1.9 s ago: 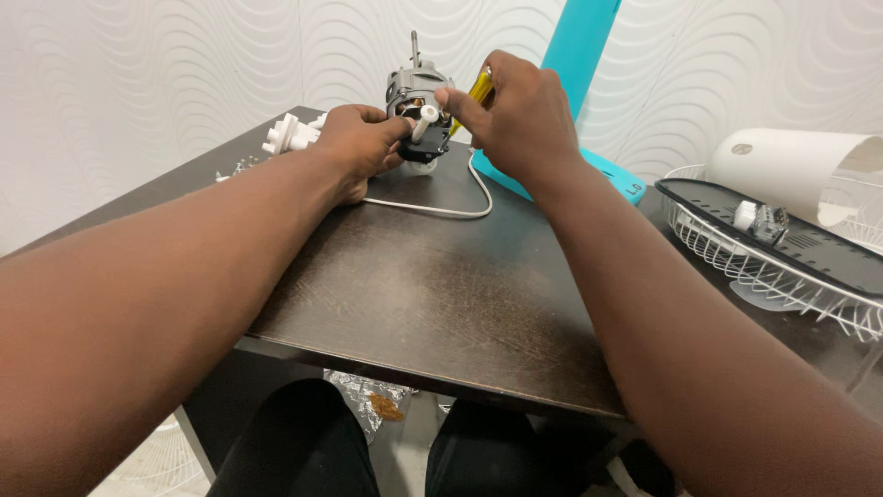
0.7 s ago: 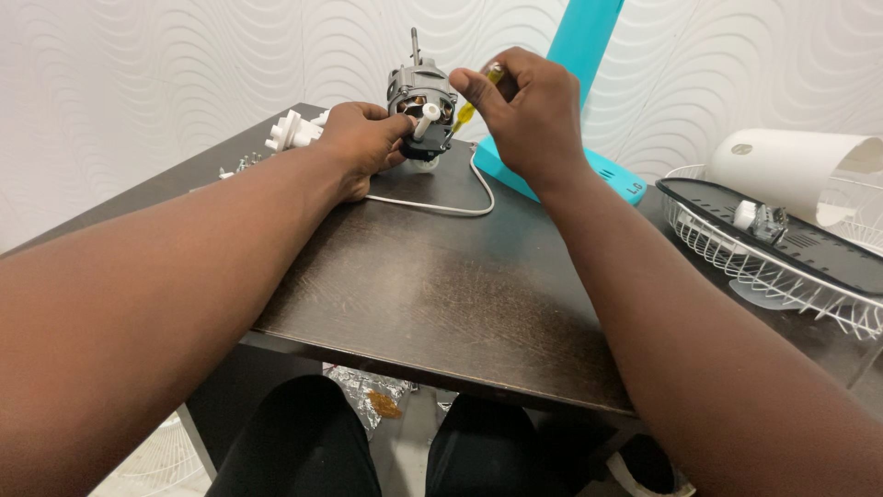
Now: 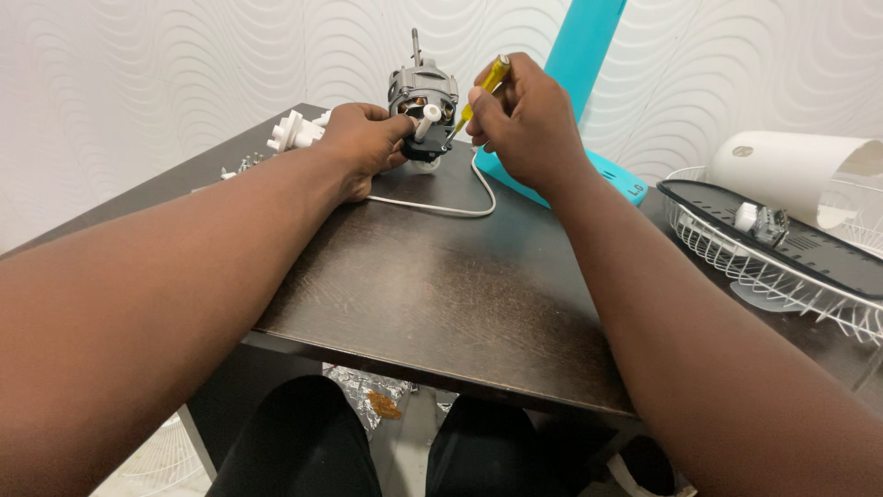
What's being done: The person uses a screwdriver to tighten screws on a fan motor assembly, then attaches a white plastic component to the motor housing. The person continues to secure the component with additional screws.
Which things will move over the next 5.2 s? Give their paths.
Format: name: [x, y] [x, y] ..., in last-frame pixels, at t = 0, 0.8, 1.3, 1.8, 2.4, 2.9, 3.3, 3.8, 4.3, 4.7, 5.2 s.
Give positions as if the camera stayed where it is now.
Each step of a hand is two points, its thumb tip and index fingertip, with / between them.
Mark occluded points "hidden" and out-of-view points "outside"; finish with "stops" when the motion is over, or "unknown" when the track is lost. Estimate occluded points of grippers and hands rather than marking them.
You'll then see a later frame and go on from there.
yellow-handled screwdriver: [477, 98] [479, 104] [480, 109] [474, 101] [473, 102] [476, 106] [488, 111] [491, 117] [485, 112] [488, 109] [487, 120]
right hand: [472, 92]/[480, 91] [464, 105]/[479, 116] [455, 103]/[469, 112] [465, 115]/[467, 113] [460, 116]/[468, 114] [453, 111]/[485, 115] [472, 118]/[474, 117] [473, 124]/[477, 129] [464, 117]/[484, 135] [464, 119]/[482, 129] [468, 132]/[478, 131]

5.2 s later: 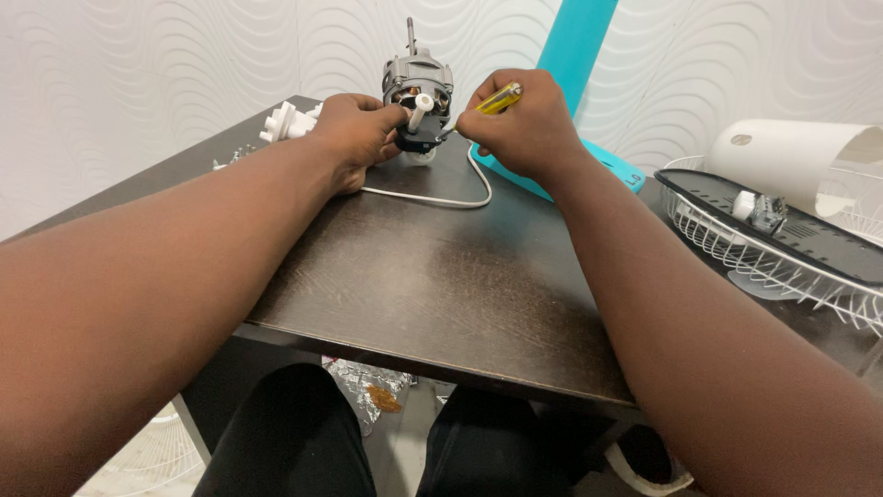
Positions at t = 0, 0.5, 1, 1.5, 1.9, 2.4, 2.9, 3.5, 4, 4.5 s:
right hand: [464, 122]/[474, 121] [463, 120]/[471, 117] [452, 100]/[487, 132] [465, 124]/[480, 124] [454, 105]/[489, 122] [462, 109]/[479, 122] [455, 104]/[487, 121] [461, 122]/[478, 127] [460, 126]/[473, 126] [460, 98]/[495, 111]

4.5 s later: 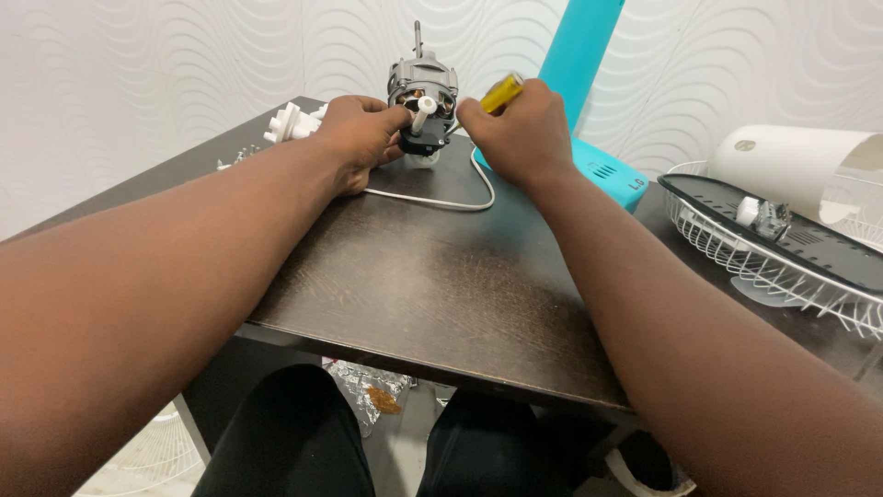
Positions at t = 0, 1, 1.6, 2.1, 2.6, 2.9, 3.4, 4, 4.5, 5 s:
right hand: [464, 101]/[499, 115] [460, 101]/[495, 139] [463, 131]/[479, 134] [463, 124]/[477, 128] [460, 102]/[491, 132] [464, 123]/[484, 131] [459, 129]/[477, 134] [459, 102]/[490, 138] [460, 130]/[482, 133] [452, 103]/[504, 108]

